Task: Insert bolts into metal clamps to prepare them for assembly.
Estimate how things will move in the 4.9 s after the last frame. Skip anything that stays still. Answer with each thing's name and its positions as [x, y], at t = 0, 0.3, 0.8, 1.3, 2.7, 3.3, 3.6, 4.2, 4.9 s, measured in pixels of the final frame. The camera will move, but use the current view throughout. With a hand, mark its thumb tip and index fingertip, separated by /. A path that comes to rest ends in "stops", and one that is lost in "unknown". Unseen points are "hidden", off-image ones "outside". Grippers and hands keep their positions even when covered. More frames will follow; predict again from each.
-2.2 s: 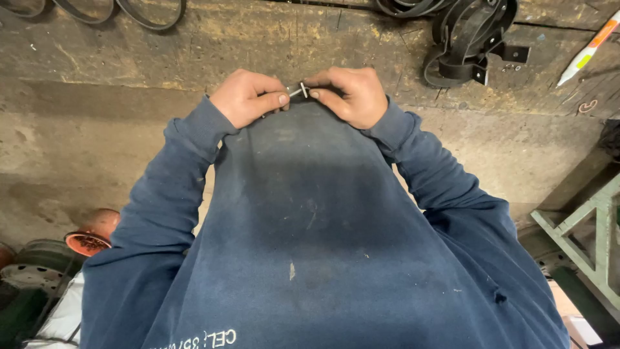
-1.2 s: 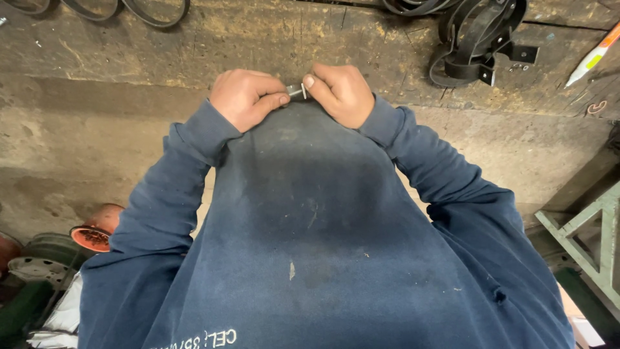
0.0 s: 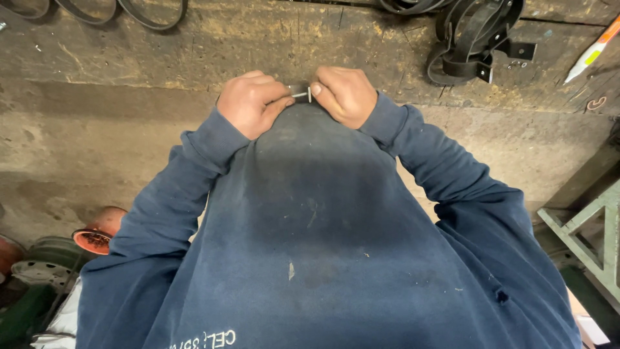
black metal ring clamp: [307, 99] [307, 101] [307, 100] [305, 93] [298, 74] [301, 84] [294, 77] [271, 98] [271, 55]
silver bolt: [301, 94] [301, 94] [301, 93] [299, 87] [297, 51] [304, 65] [296, 48] [295, 80] [282, 46]
left hand: [291, 102]/[285, 99] [290, 99]/[286, 98] [290, 98]/[288, 98] [286, 93]/[286, 90] [267, 62]/[265, 56] [273, 74]/[272, 69] [270, 78]/[267, 53] [267, 59]/[284, 71] [301, 93]/[261, 17]
right hand: [313, 87]/[321, 88] [322, 89]/[320, 89] [322, 97]/[320, 87] [314, 82]/[298, 82] [328, 49]/[332, 39] [333, 72]/[339, 62] [314, 72]/[325, 56] [288, 135]/[262, 44] [262, 98]/outside

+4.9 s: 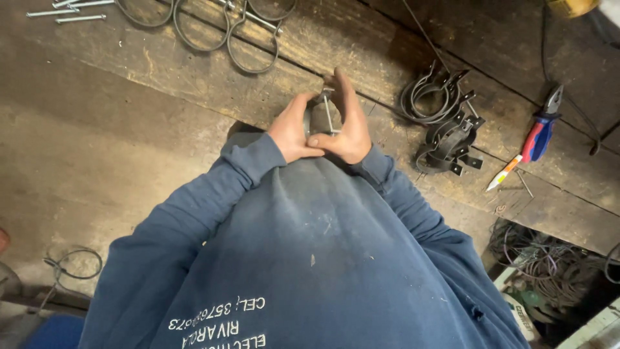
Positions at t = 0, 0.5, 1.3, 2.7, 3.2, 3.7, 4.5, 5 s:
black metal ring clamp: [318, 117] [317, 124] [322, 116] outside outside outside outside outside
silver bolt: [328, 114] [330, 122] [339, 100] outside outside outside outside outside
left hand: [323, 150]/[315, 93] [327, 155]/[320, 106] [309, 120]/[309, 92] [306, 103]/[309, 94] [306, 105]/[309, 97] [305, 104]/[309, 99] [301, 103]/[305, 97] [297, 113]/[299, 109]
right hand: [309, 142]/[339, 70] [309, 145]/[311, 97] [338, 111]/[329, 101] outside outside outside outside [436, 111]/[467, 85]

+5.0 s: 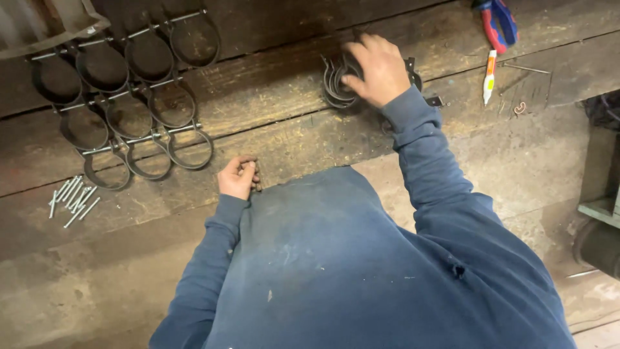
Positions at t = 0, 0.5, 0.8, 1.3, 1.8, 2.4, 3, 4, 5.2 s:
black metal ring clamp: [347, 80] [343, 81] [330, 91] [330, 96] [245, 137] [254, 172] [286, 165] [223, 188] [223, 188]
silver bolt: hidden hidden hidden hidden hidden hidden [146, 213] [240, 203] [247, 205]
left hand: [252, 164]/[254, 159] [253, 167]/[253, 162] [280, 148]/[273, 131] [316, 118]/[319, 107] [251, 164]/[247, 155] [187, 203]/[180, 199] [139, 225]/[132, 226] [229, 213]/[229, 207] [232, 212]/[238, 212]
right hand: [346, 83]/[349, 44] [356, 83]/[351, 51] [342, 109]/[337, 91] [349, 102]/[350, 87] [326, 119]/[328, 101] [269, 174]/[280, 162] [287, 180]/[294, 170] [261, 209]/[254, 199] [266, 196]/[264, 193]

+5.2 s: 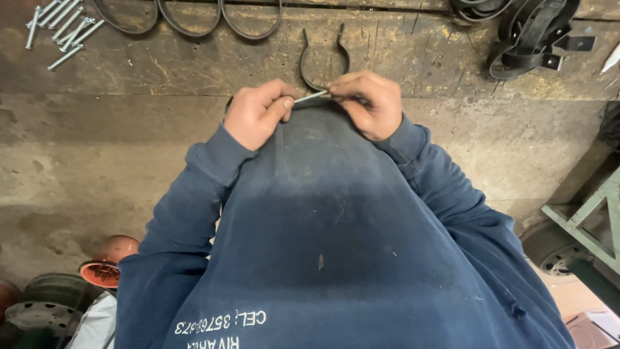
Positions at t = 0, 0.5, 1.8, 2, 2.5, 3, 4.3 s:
black metal ring clamp: [325, 65] [328, 61] [321, 74] [322, 75] [321, 74] [326, 76] [323, 82]
silver bolt: [310, 96] [298, 43] [315, 54] [318, 53] [325, 51] [329, 57] [331, 68]
left hand: [289, 99]/[294, 101] [283, 47]/[276, 49] [311, 59]/[307, 58] [312, 58]/[310, 55] [319, 56]/[319, 50] [324, 63]/[319, 61] [327, 72]/[323, 69]
right hand: [339, 94]/[338, 90] [341, 57]/[362, 46] [335, 63]/[341, 48] [336, 63]/[342, 50] [335, 68]/[341, 53] [372, 72]/[363, 66] [345, 68]/[345, 55]

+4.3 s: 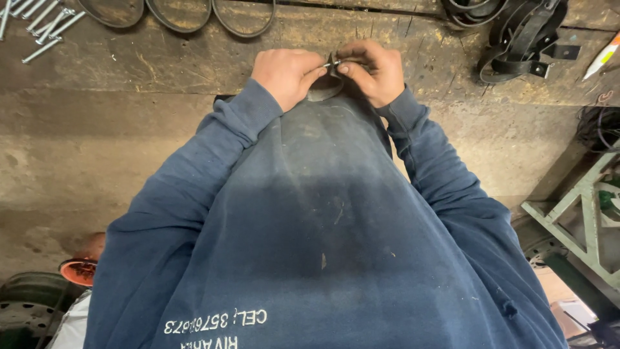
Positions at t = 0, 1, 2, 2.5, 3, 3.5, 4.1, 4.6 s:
silver bolt: [328, 65] [332, 72] [333, 73] [334, 68] [316, 56] [320, 58] stops
left hand: [325, 69]/[321, 66] [328, 77]/[324, 72] [328, 79]/[321, 76] [328, 74]/[323, 69] [289, 69]/[292, 59] [304, 93]/[300, 76] [294, 61]/[293, 55] [297, 62]/[297, 57]
right hand: [343, 65]/[343, 52] [342, 72]/[349, 69] [353, 79]/[353, 66] [342, 86]/[352, 51] [338, 62]/[344, 44] [341, 63]/[346, 43] [341, 74]/[348, 50] [345, 72]/[355, 56]

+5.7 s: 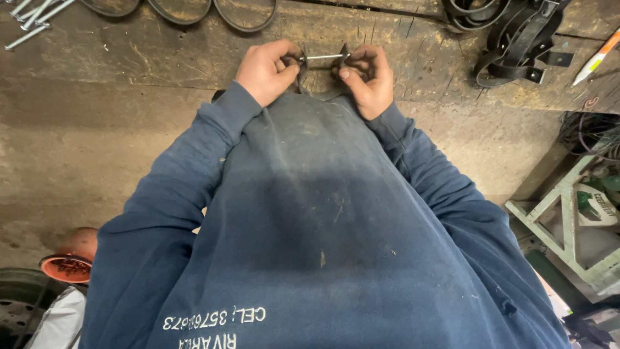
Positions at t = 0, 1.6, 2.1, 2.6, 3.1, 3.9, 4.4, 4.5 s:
black metal ring clamp: [322, 79] hidden hidden outside hidden hidden hidden hidden
black metal ring clamp: [474, 8] [474, 8] [484, 15] [496, 23] [364, 68] [369, 74] stops
silver bolt: [27, 37] [27, 37] [27, 37] [27, 37] [36, 34] [50, 29] [64, 45] [99, 48]
left hand: [295, 66]/[298, 55] [294, 69]/[299, 64] [293, 69]/[299, 67] [289, 70]/[296, 67] [60, 62]/[43, 35] [56, 58]/[33, 33] [64, 63]/[60, 51] [82, 73]/[89, 62]
right hand: [344, 71]/[354, 53] outside [459, 40]/[483, 16] [498, 29]/[523, 6] [372, 100]/[365, 87] [379, 89]/[382, 84] [387, 85]/[391, 79] [383, 86]/[385, 78]

